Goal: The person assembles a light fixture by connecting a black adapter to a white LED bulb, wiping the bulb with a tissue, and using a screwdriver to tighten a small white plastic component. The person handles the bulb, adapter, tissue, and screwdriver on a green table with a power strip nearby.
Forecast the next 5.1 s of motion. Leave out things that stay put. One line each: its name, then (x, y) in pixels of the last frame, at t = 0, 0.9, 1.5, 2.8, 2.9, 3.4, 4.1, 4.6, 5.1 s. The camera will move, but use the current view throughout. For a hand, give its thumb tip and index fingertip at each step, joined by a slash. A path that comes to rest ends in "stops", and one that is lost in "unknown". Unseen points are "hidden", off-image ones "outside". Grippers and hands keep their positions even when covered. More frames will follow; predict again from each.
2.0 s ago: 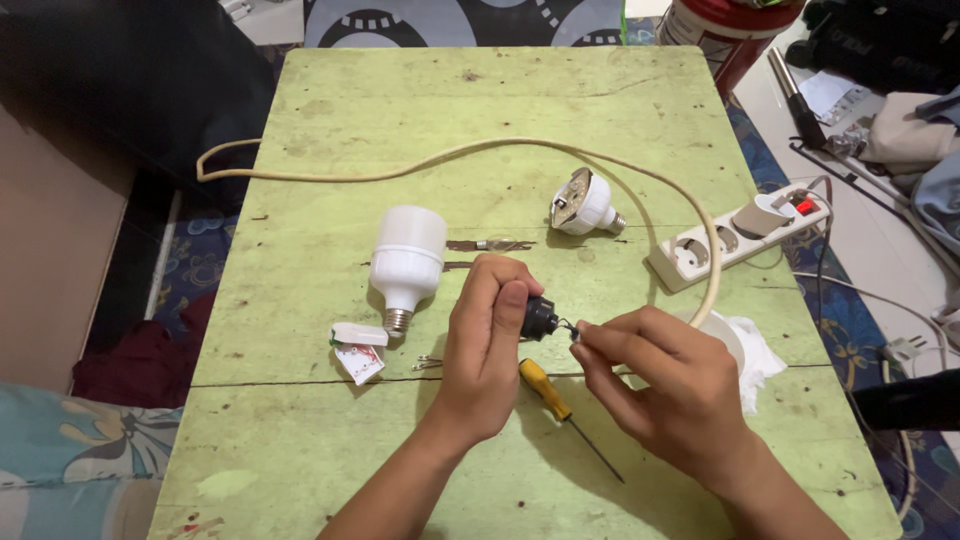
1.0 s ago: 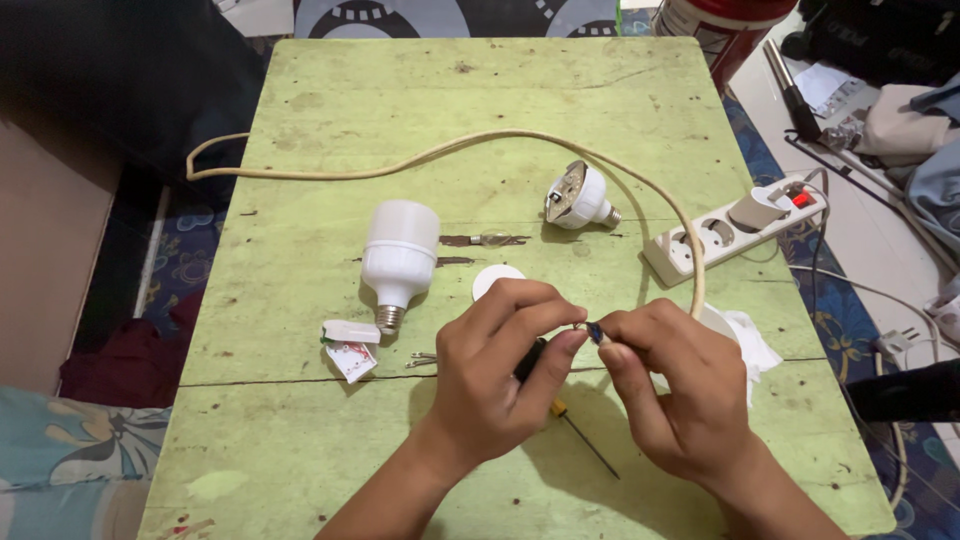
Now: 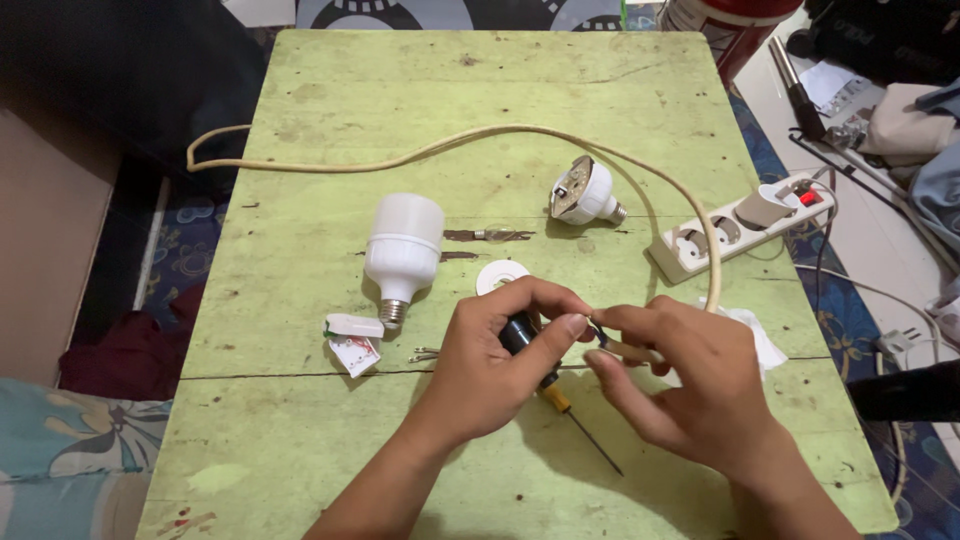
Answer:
black lamp socket adapter: (519, 337) (524, 340) (529, 330) (519, 337) (518, 336) (533, 314) (547, 327) stops
cream electrical cable: (510, 127) (504, 123) (499, 127) (496, 127) (494, 126) (500, 125) (500, 126) (489, 126) (491, 126)
left hand: (578, 325)/(583, 317) (578, 326)/(578, 327) (514, 264)/(551, 301) (573, 326)/(566, 323) (569, 322)/(565, 319) (516, 276)/(517, 269) (530, 279)/(546, 274) stops
right hand: (598, 348)/(606, 325) (591, 345)/(608, 312) (594, 346)/(594, 322) (591, 344)/(603, 327) (589, 342)/(601, 325) (605, 347)/(614, 327) (583, 352)/(585, 326) (589, 345)/(595, 332) (589, 355)/(582, 339)

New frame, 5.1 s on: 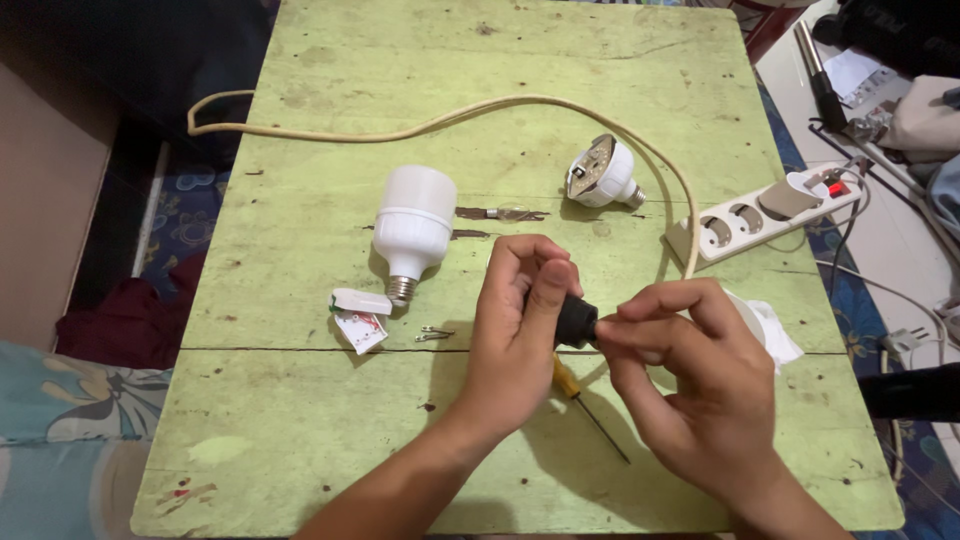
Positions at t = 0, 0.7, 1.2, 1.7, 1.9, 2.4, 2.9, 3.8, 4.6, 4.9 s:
black lamp socket adapter: (571, 320) (554, 311) (548, 307) (554, 310) (558, 312) (555, 306) (545, 294) (541, 298) (571, 285) (615, 347)
left hand: (558, 263)/(566, 262) (534, 256)/(537, 250) (532, 262)/(531, 257) (549, 266)/(546, 252) (558, 272)/(551, 255) (556, 266)/(544, 245) (567, 271)/(536, 244) (580, 279)/(536, 257) (619, 330)/(581, 264) (634, 377)/(625, 315)
right hand: (612, 346)/(608, 329) (586, 350)/(596, 316) (589, 343)/(582, 318) (583, 347)/(595, 315) (590, 348)/(598, 324) (581, 337)/(598, 313) (595, 329)/(596, 292) (608, 329)/(612, 319) (595, 323)/(610, 312) (616, 335)/(648, 323)

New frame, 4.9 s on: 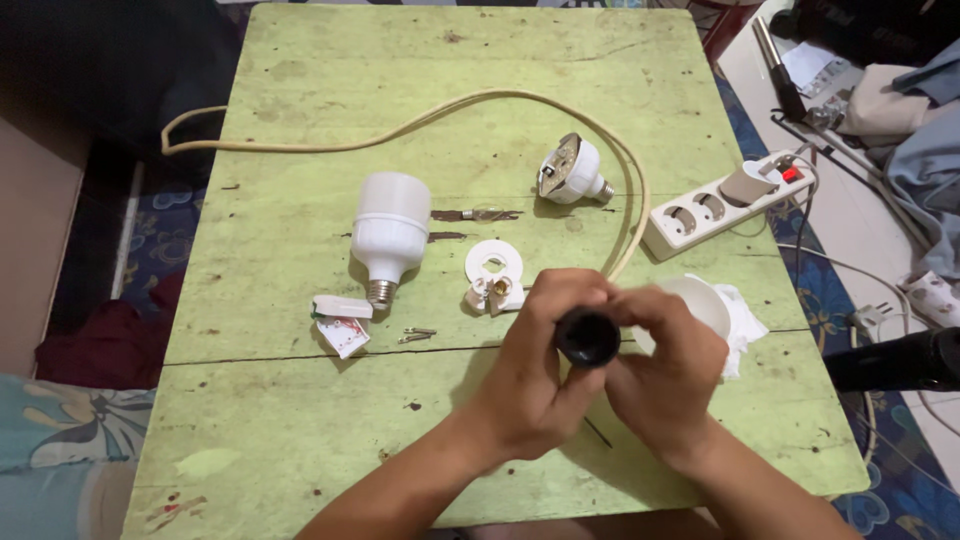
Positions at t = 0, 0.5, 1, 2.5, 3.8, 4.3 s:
black lamp socket adapter: (586, 336) (615, 362) (656, 365) (692, 300) (665, 239) (571, 275)
cream electrical cable: (495, 93) (518, 87) (516, 86) (511, 90) (544, 81) (522, 92)
white LED bulb base with circuit board: (571, 171) (571, 171) (571, 171) (571, 171) (555, 130) (475, 205)
left hand: (605, 363)/(591, 303) (614, 383)/(623, 337) (601, 366)/(627, 317) (618, 317)/(616, 303) (597, 129)/(538, 78) (495, 221)/(429, 144)
right hand: (589, 325)/(617, 311) (624, 398)/(660, 359) (665, 398)/(678, 329) (649, 329)/(668, 268) (661, 275)/(689, 212) (580, 304)/(585, 248)

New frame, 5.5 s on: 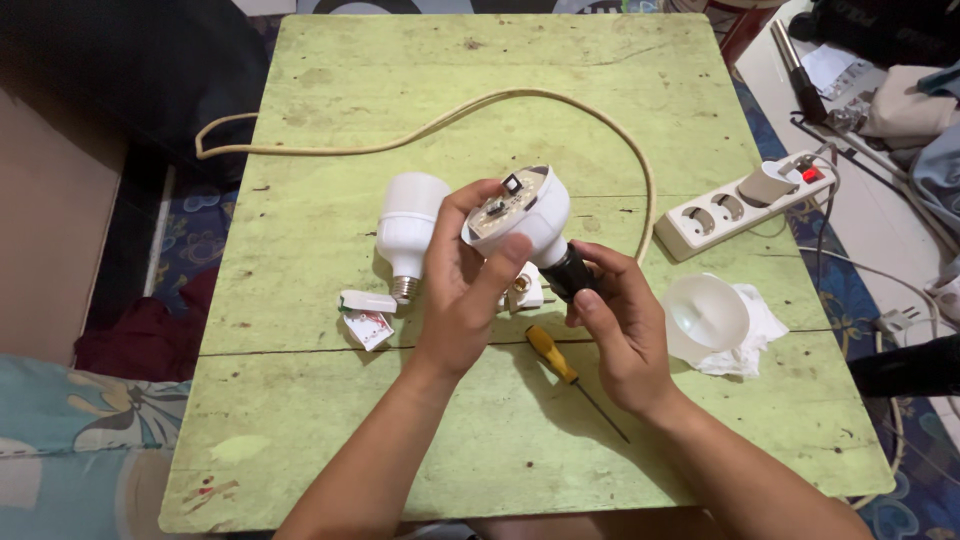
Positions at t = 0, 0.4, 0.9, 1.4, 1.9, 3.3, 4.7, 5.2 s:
white LED bulb base with circuit board: (521, 218) (522, 218) (529, 226) (528, 226) (525, 231) (525, 229) (526, 230) (542, 217)
left hand: (517, 243)/(501, 190) (513, 240)/(491, 195) (501, 235)/(503, 200) (498, 240)/(488, 171) (519, 242)/(505, 189) (522, 246)/(469, 174) (536, 258)/(454, 162) (528, 262)/(492, 178)

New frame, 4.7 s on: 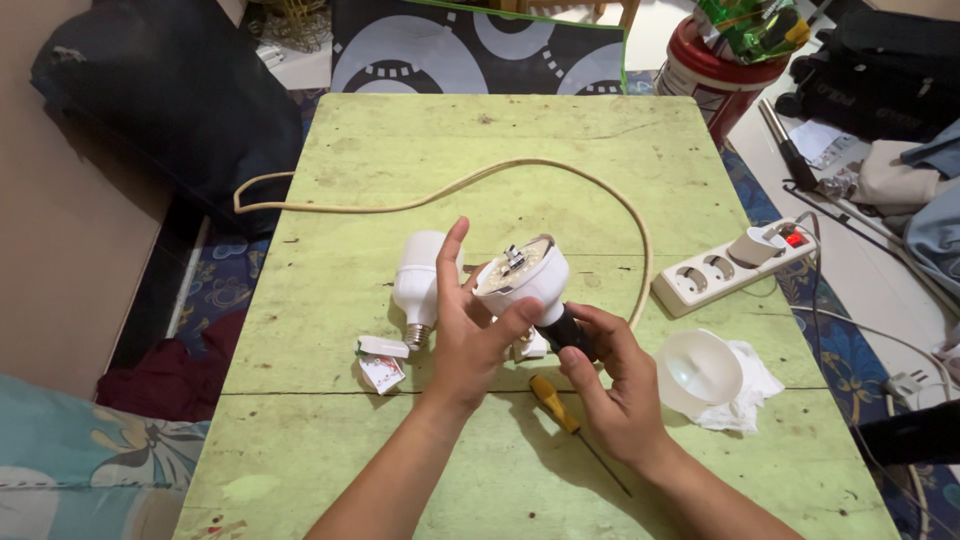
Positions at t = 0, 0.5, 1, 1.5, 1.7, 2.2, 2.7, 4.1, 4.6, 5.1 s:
black lamp socket adapter: (564, 333) (571, 322) (552, 345) (552, 350) (552, 352) (553, 357) (557, 361) (560, 368) (560, 365) (552, 363)
white LED bulb base with circuit board: (526, 279) (542, 269) (543, 278) (554, 291) (561, 296) (569, 323) (577, 330) (582, 341) (579, 342) (570, 339)
frosted white bulb dome cover: (698, 372) (698, 372) (699, 333) (700, 288) (711, 236) (603, 265) (603, 274) (616, 285) (610, 283) (590, 277)
left hand: (535, 305)/(465, 219) (529, 308)/(498, 233) (571, 317)/(563, 284) (582, 334)/(571, 297) (592, 341)/(576, 308) (602, 358)/(583, 307) (606, 361)/(585, 289) (608, 373)/(593, 291) (608, 374)/(592, 300) (603, 368)/(591, 323)
right hand: (568, 354)/(572, 311) (578, 348)/(579, 307) (604, 366)/(629, 303) (659, 323)/(725, 249) (718, 249)/(759, 181) (624, 285)/(650, 206) (628, 298)/(645, 218) (622, 318)/(660, 239) (604, 320)/(659, 244) (597, 337)/(637, 224)

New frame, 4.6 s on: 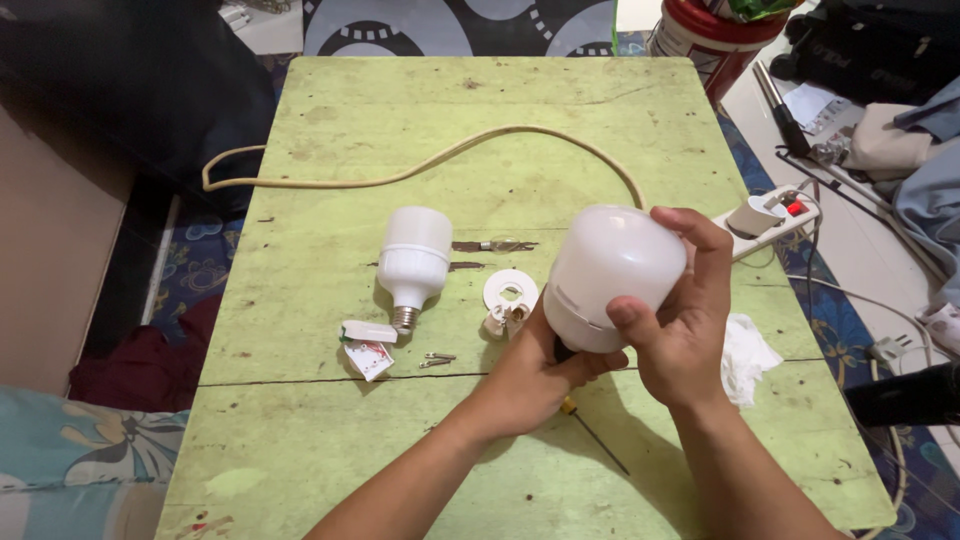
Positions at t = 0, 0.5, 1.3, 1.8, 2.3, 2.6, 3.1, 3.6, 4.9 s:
black lamp socket adapter: (561, 349) (552, 348) (539, 319) (529, 297) (608, 232) (647, 210) (668, 183) (662, 204) (672, 201)
cream electrical cable: (516, 127) (514, 129) (518, 131) (519, 132) (524, 89) (526, 77) (533, 57) (547, 48) (551, 50)
white LED bulb base with circuit board: (581, 326) (570, 323) (533, 327) (489, 259) (558, 239) (611, 252) (648, 218) (640, 234) (639, 231)
frosted white bulb dome cover: (617, 266) (595, 260) (545, 264) (443, 218) (497, 250) (578, 278) (631, 248) (626, 257) (622, 260)
left hand: (612, 359)/(593, 280) (606, 352)/(592, 305) (584, 330)/(515, 201) (481, 250)/(395, 187) (541, 271)/(424, 199) (621, 295)/(556, 224) (664, 253)/(626, 188) (658, 259)/(619, 203) (662, 255)/(610, 208)
right hand: (611, 306)/(668, 221) (602, 324)/(645, 201) (555, 370)/(622, 219) (578, 354)/(560, 320) (635, 243)/(632, 231) (672, 209)/(658, 196) (686, 187)/(662, 169) (676, 225)/(666, 181) (606, 307)/(666, 214)

